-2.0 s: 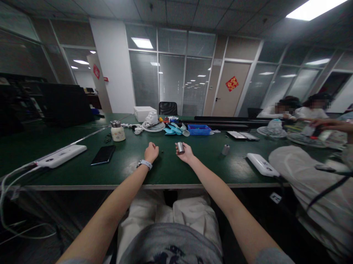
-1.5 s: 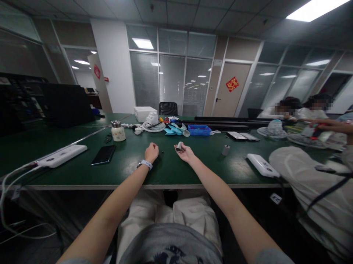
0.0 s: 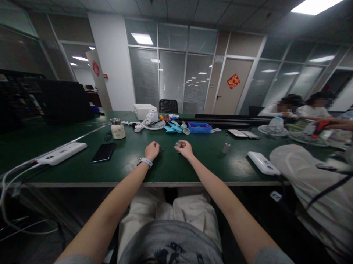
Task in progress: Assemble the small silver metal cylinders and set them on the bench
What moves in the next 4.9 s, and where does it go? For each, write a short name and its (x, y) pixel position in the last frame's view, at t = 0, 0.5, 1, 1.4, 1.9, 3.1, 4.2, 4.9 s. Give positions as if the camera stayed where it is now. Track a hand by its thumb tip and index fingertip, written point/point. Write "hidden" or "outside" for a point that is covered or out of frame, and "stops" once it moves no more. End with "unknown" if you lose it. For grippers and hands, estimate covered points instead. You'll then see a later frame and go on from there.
small silver metal cylinder: (179, 146) (179, 148) (178, 146) (182, 144) (212, 141) (215, 144) stops
right hand: (174, 148)/(179, 142) (174, 148)/(180, 145) (176, 143)/(179, 145) (182, 138)/(184, 142) (208, 140)/(213, 138) (162, 149)/(163, 150) (219, 139)/(219, 140) (224, 146)/(229, 144)

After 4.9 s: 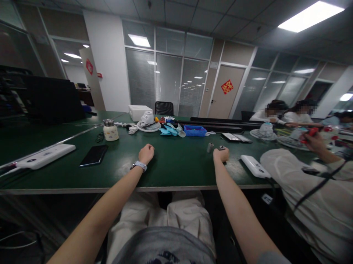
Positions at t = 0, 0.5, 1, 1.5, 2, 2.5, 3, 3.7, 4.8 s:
small silver metal cylinder: (222, 149) (170, 149) (166, 152) (168, 150) (170, 150) (177, 148) (181, 148) (176, 147) (176, 145)
left hand: (151, 148)/(154, 149) (159, 145)/(160, 146) (164, 146)/(164, 147) (159, 144)/(158, 146) (160, 151)/(158, 152) (157, 145)/(156, 150) stops
right hand: (218, 150)/(223, 148) (166, 152)/(168, 145) (161, 154)/(164, 148) (162, 154)/(166, 147) (166, 150)/(169, 148) (180, 143)/(177, 144) (183, 142)/(176, 146) (170, 149)/(177, 148) (175, 144)/(175, 143)

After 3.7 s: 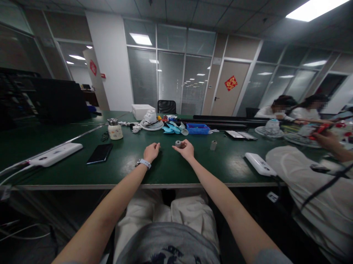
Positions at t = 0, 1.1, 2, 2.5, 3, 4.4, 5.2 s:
small silver metal cylinder: (179, 144) (179, 143) (181, 146) (214, 136) (227, 147) hidden (228, 148)
right hand: (174, 147)/(180, 145) (178, 142)/(178, 141) (183, 139)/(180, 143) (211, 136)/(216, 133) (224, 148)/(227, 147) (223, 138)/(223, 139) (229, 142)/(230, 142)

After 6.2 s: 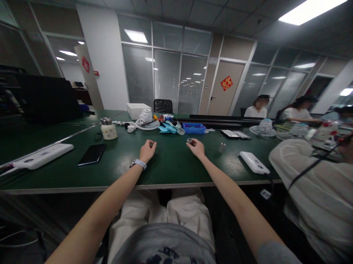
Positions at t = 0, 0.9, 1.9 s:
small silver metal cylinder: (191, 142) (166, 148) (180, 143)
right hand: (187, 144)/(189, 140) (161, 150)/(164, 147) (183, 137)/(179, 142)

